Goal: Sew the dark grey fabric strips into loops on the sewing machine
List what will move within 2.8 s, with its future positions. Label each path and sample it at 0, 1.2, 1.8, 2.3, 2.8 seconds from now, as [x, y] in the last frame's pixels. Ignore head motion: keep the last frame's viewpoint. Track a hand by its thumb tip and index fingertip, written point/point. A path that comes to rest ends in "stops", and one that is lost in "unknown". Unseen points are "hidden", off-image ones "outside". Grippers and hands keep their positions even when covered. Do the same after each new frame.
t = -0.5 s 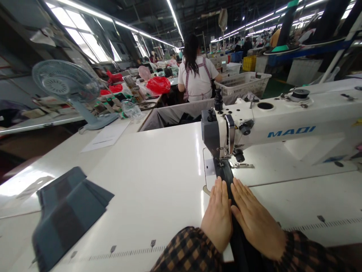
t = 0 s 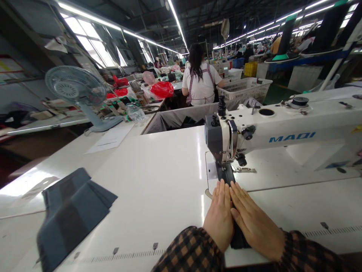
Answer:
dark grey fabric strip: [231, 198] [229, 184] [229, 181] [225, 176] [222, 168]
left hand: [227, 209]/[231, 187] [226, 204]/[233, 191] [225, 205]/[233, 192] [220, 189]/[227, 182] [216, 180]/[223, 171]
right hand: [234, 213]/[229, 190] [245, 204]/[232, 195] [247, 204]/[232, 195] [237, 187]/[228, 182] [235, 176]/[225, 169]

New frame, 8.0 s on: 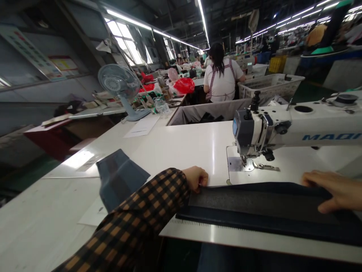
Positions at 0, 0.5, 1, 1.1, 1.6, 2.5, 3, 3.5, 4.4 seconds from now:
dark grey fabric strip: [263, 208] [264, 214] [245, 216] [252, 212] [251, 201] [253, 214] [261, 220] [262, 214] [256, 198]
left hand: [199, 192]/[204, 187] [199, 203]/[207, 194] [245, 208]/[245, 196] [255, 212]/[256, 200] [258, 210]/[260, 202] [243, 199]/[238, 186] [250, 199]/[249, 182] [248, 189]/[248, 177] [244, 172]/[245, 169]

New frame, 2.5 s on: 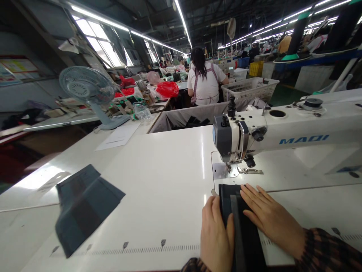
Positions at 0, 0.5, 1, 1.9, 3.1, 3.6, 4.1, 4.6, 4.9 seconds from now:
dark grey fabric strip: [241, 230] [250, 235] [251, 228] [244, 210] [257, 261] [261, 263] [252, 226] [247, 210] [245, 211]
left hand: [230, 215]/[224, 199] [237, 212]/[236, 192] [235, 201]/[234, 187] [230, 182]/[231, 178] outside outside [237, 215]/[235, 196] stops
right hand: [246, 212]/[240, 193] [246, 211]/[239, 193] [247, 205]/[236, 188] [239, 185]/[230, 173] outside outside [286, 255]/[279, 259] [249, 212]/[241, 191] [251, 214]/[238, 195]

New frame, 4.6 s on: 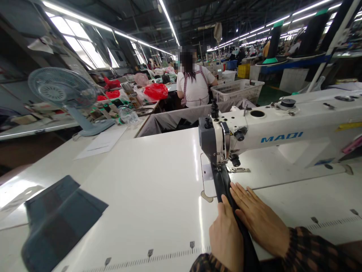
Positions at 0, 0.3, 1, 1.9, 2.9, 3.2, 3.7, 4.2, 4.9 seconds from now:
dark grey fabric strip: [236, 212] [234, 213] [230, 214] [232, 214] [233, 215] [233, 221] [229, 210] [229, 197] [227, 187]
left hand: [226, 219]/[225, 197] [229, 218]/[226, 196] [221, 205]/[227, 186] [222, 198]/[222, 181] [220, 190]/[220, 180] [222, 188]/[227, 182] [222, 197]/[227, 180] [221, 193]/[224, 176] [224, 196]/[227, 181]
right hand: [238, 214]/[230, 193] [239, 216]/[227, 198] [234, 217]/[225, 195] [234, 205]/[221, 186] [232, 193]/[229, 177] [231, 205]/[223, 188] [234, 215]/[225, 196] [237, 196]/[229, 179] [234, 195]/[224, 183]

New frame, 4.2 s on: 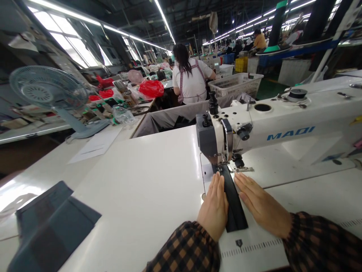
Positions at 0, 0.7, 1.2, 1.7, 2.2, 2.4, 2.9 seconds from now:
dark grey fabric strip: [232, 200] [230, 189] [227, 184] [226, 182] [226, 180] [226, 178] [220, 170]
left hand: [224, 196]/[226, 178] [227, 199]/[230, 182] [230, 208]/[227, 182] [223, 206]/[230, 204] [227, 195]/[227, 182] [225, 192]/[228, 182] [219, 179]/[221, 174]
right hand: [241, 199]/[232, 181] [237, 198]/[226, 185] [236, 201]/[228, 190] [240, 202]/[234, 203] [238, 202]/[230, 201] [236, 197]/[229, 197] [231, 180]/[223, 177]

